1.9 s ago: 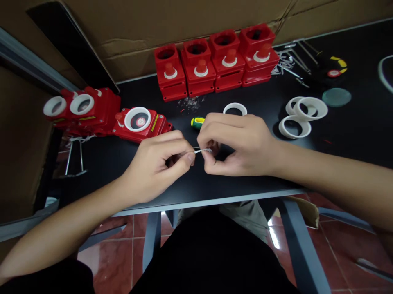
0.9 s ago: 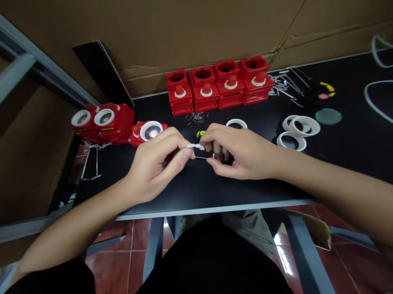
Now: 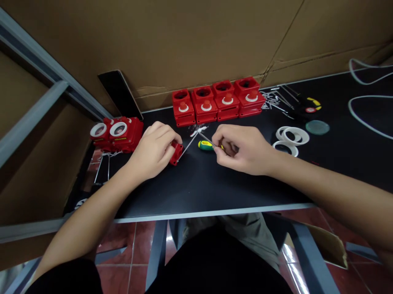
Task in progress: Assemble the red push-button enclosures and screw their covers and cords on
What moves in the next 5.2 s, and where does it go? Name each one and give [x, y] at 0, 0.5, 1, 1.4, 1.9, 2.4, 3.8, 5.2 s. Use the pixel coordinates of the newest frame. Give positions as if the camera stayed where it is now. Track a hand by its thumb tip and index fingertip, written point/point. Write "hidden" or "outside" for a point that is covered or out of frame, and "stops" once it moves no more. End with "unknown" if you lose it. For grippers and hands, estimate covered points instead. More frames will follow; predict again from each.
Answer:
red push-button enclosure with white ring: [172, 152] [170, 147] [169, 138] [162, 135] [151, 134] [146, 129] stops
small metal hammer with white cord: [207, 139] [207, 140] [194, 169] [187, 172] [182, 168] [141, 172] [122, 163] [122, 163]
red enclosure cover with push button: [249, 92] [249, 92] [249, 92] [249, 92] [249, 92] [249, 92] [251, 89] [272, 69]
red enclosure base with switch: [251, 110] [251, 110] [251, 110] [251, 110] [251, 110] [251, 110] [252, 109] [258, 82]
left hand: [170, 143]/[180, 147] [171, 152]/[182, 137] [163, 150]/[175, 155] [154, 139]/[166, 136] [150, 135]/[152, 135] [95, 95]/[110, 93] [188, 159]/[190, 164] [188, 159]/[191, 164]
right hand: [216, 151]/[218, 152] [216, 150]/[217, 150] [207, 170]/[203, 171] [207, 174]/[200, 175] [205, 167]/[198, 171] [155, 189]/[149, 188] [257, 100]/[256, 95] [261, 91]/[273, 74]

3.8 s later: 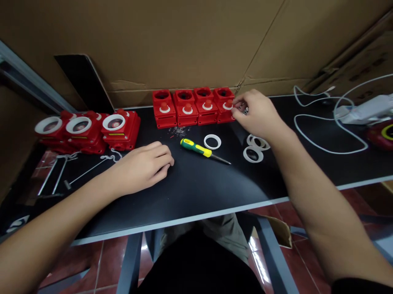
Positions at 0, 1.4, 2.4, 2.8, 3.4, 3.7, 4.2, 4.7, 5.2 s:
red enclosure cover with push button: [225, 100] [242, 83] [176, 169] [178, 166] [173, 148] [169, 140] [189, 188] [190, 184] [191, 177]
red enclosure base with switch: [226, 118] [231, 93] [174, 176] [176, 174] [173, 158] [172, 142] stops
white plastic ring: [212, 141] [212, 141] [212, 141] [212, 141] [212, 141] [210, 141] [206, 133] [183, 180] [185, 174]
left hand: [167, 165]/[169, 169] [167, 165]/[170, 170] [163, 192]/[173, 155] [164, 186]/[171, 148] [163, 163]/[163, 141] [159, 156]/[156, 133] [175, 205]/[179, 174] [176, 199]/[171, 178] [181, 192]/[177, 168]
right hand: [230, 110]/[229, 106] [233, 103]/[243, 90] [188, 186]/[181, 169] [190, 183]/[182, 159] [217, 139]/[215, 130] [211, 150]/[203, 137] [205, 146]/[206, 126] [186, 198]/[177, 179] [187, 189]/[179, 171]

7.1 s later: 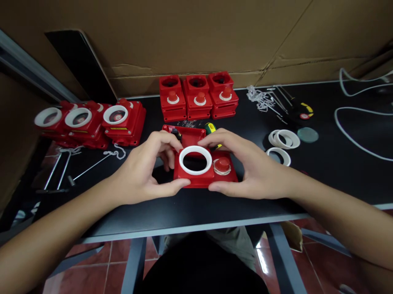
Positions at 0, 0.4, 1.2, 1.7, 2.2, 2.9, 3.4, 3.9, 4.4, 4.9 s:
red enclosure cover with push button: [204, 167] [205, 162] [205, 163] [206, 176] [206, 183] stops
white plastic ring: [195, 160] [197, 155] [197, 157] [200, 173] [198, 181] stops
left hand: [187, 185]/[181, 153] [188, 179]/[183, 150] [189, 178]/[186, 151] [191, 189]/[194, 164] [192, 198]/[191, 175] [191, 193]/[189, 175] [190, 193]/[190, 173] stops
right hand: [206, 191]/[199, 150] [205, 184]/[200, 146] [206, 183]/[199, 146] [203, 191]/[198, 164] [206, 194]/[197, 174] [203, 195]/[197, 172] [201, 195]/[199, 172] [200, 198]/[199, 172] [198, 198]/[201, 171] [208, 191]/[198, 174]

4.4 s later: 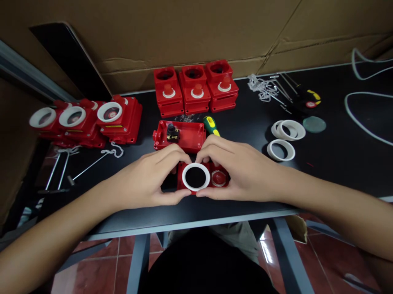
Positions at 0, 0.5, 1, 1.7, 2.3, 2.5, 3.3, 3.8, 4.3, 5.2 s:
red enclosure cover with push button: [203, 178] [204, 178] [204, 179] [204, 179] [204, 179] [203, 180] [204, 179] [204, 177] [201, 174] [199, 170]
white plastic ring: [196, 176] [196, 177] [196, 177] [196, 178] [196, 178] [196, 178] [197, 177] [196, 176] [194, 174] [192, 170]
right hand: [196, 194]/[199, 167] [207, 188]/[196, 170] [204, 190]/[197, 170] [202, 195]/[198, 168] [198, 199]/[201, 167] [206, 189]/[196, 169] [205, 196]/[193, 168] [204, 197]/[201, 167] [202, 193]/[202, 165] [203, 187]/[203, 164]

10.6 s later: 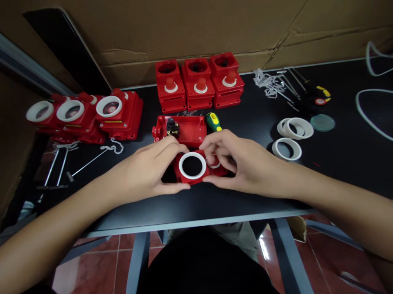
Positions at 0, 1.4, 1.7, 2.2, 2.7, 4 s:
right hand: [206, 179]/[201, 152] [207, 177]/[205, 155] [207, 177]/[202, 154] [207, 173]/[202, 156] [207, 179]/[205, 161] [206, 183]/[206, 163]

